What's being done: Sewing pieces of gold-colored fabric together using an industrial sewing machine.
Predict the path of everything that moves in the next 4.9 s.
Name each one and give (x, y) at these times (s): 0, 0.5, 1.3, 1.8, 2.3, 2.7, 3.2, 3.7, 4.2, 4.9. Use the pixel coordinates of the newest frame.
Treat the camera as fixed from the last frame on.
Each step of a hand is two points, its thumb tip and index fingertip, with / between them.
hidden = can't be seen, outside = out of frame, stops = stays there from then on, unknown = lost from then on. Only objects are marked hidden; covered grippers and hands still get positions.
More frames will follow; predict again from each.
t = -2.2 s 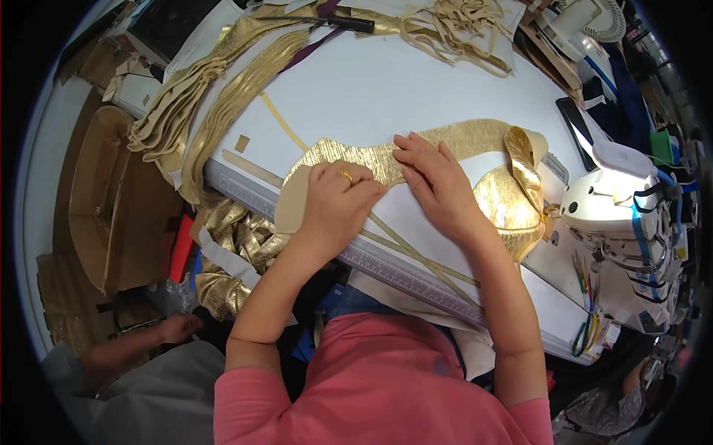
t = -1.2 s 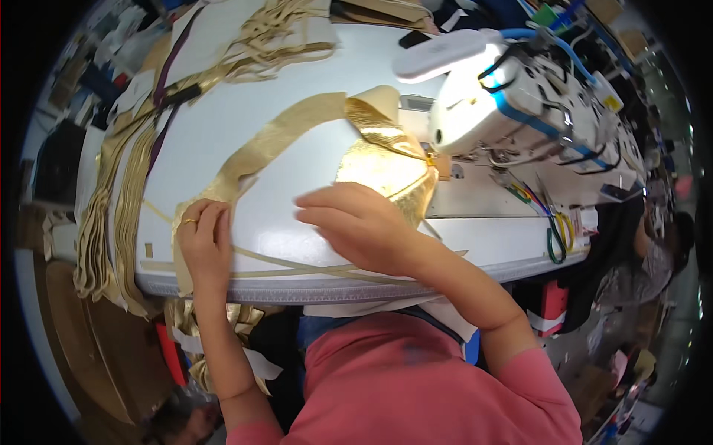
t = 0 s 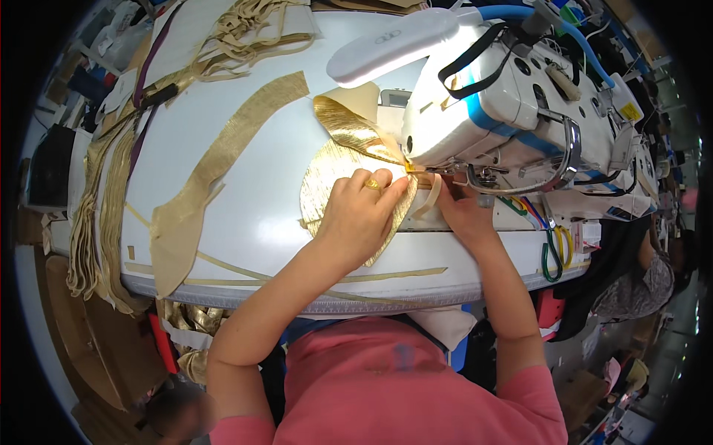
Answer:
short beige elastic strip: (432, 196) (421, 208) (413, 211) (407, 205) (411, 201) (406, 204) (411, 204) (414, 204) (413, 206) (429, 203)
left hand: (391, 207)/(406, 181) (389, 210)/(402, 181) (391, 210)/(404, 180) (390, 210)/(403, 179) (391, 211)/(405, 182) (390, 204)/(401, 180) (385, 177)/(395, 153) (380, 176)/(394, 147) (386, 190)/(404, 177) (389, 195)/(406, 181)
right hand: (428, 186)/(435, 177) (422, 200)/(419, 184) (421, 207)/(411, 193) (442, 192)/(422, 172) (438, 217)/(423, 215) (423, 198)/(412, 180) stops

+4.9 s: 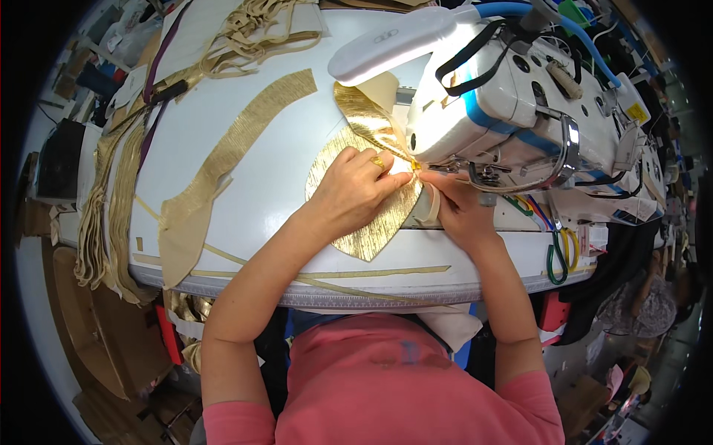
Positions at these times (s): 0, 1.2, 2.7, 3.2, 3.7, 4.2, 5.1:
short beige elastic strip: (433, 200) (417, 209) (414, 209) (435, 209) (418, 216) stops
left hand: (394, 192)/(410, 178) (388, 194)/(410, 179) (391, 190)/(408, 174) (392, 195)/(407, 179) (389, 192)/(404, 176) (373, 204)/(404, 190) (379, 200)/(404, 179)
right hand: (425, 195)/(418, 179) (424, 204)/(414, 186) (424, 199)/(415, 180) (428, 202)/(423, 190) (423, 211)/(418, 200) (422, 217)/(418, 205) (423, 219)/(416, 205)

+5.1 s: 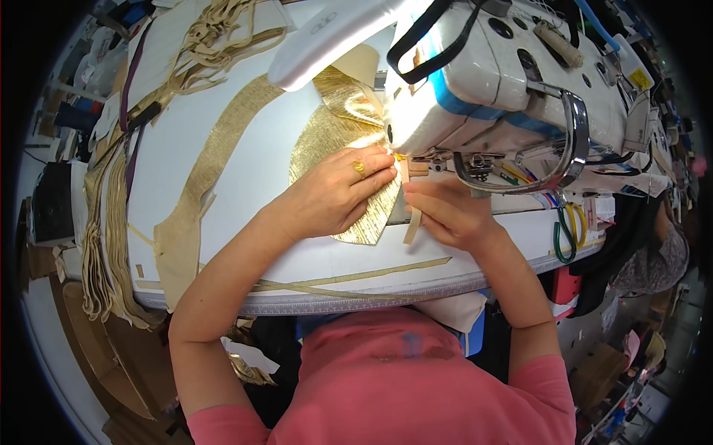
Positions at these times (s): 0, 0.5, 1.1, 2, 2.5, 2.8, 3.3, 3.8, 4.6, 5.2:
short beige elastic strip: (412, 207) (407, 209) (405, 199) (406, 189) (405, 190) (407, 194) (409, 184) (405, 194) (408, 188) (410, 177)
left hand: (369, 195)/(393, 171) (370, 194)/(393, 169) (378, 199)/(394, 179) (379, 208)/(396, 182) (379, 201)/(397, 174) (382, 201)/(393, 176) (369, 215)/(392, 190) (367, 213)/(392, 190) (373, 213)/(389, 202) (376, 212)/(391, 200)
right hand: (418, 209)/(409, 197) (416, 210)/(404, 198) (416, 215)/(406, 204) (424, 215)/(412, 202) (420, 226)/(406, 217) (428, 236)/(412, 227) (429, 206)/(416, 197) (418, 228)/(409, 224) (426, 225)/(413, 215) (430, 213)/(425, 208)

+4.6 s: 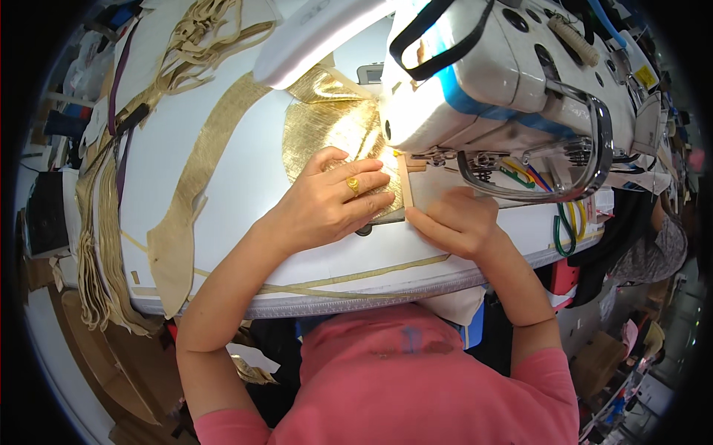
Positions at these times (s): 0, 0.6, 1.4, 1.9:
left hand: (370, 210)/(386, 198) (372, 209)/(388, 197) (371, 201)/(393, 183) (376, 202)/(388, 186)
right hand: (425, 221)/(411, 211) (428, 209)/(423, 204) (416, 214)/(407, 210) (425, 206)/(413, 194)

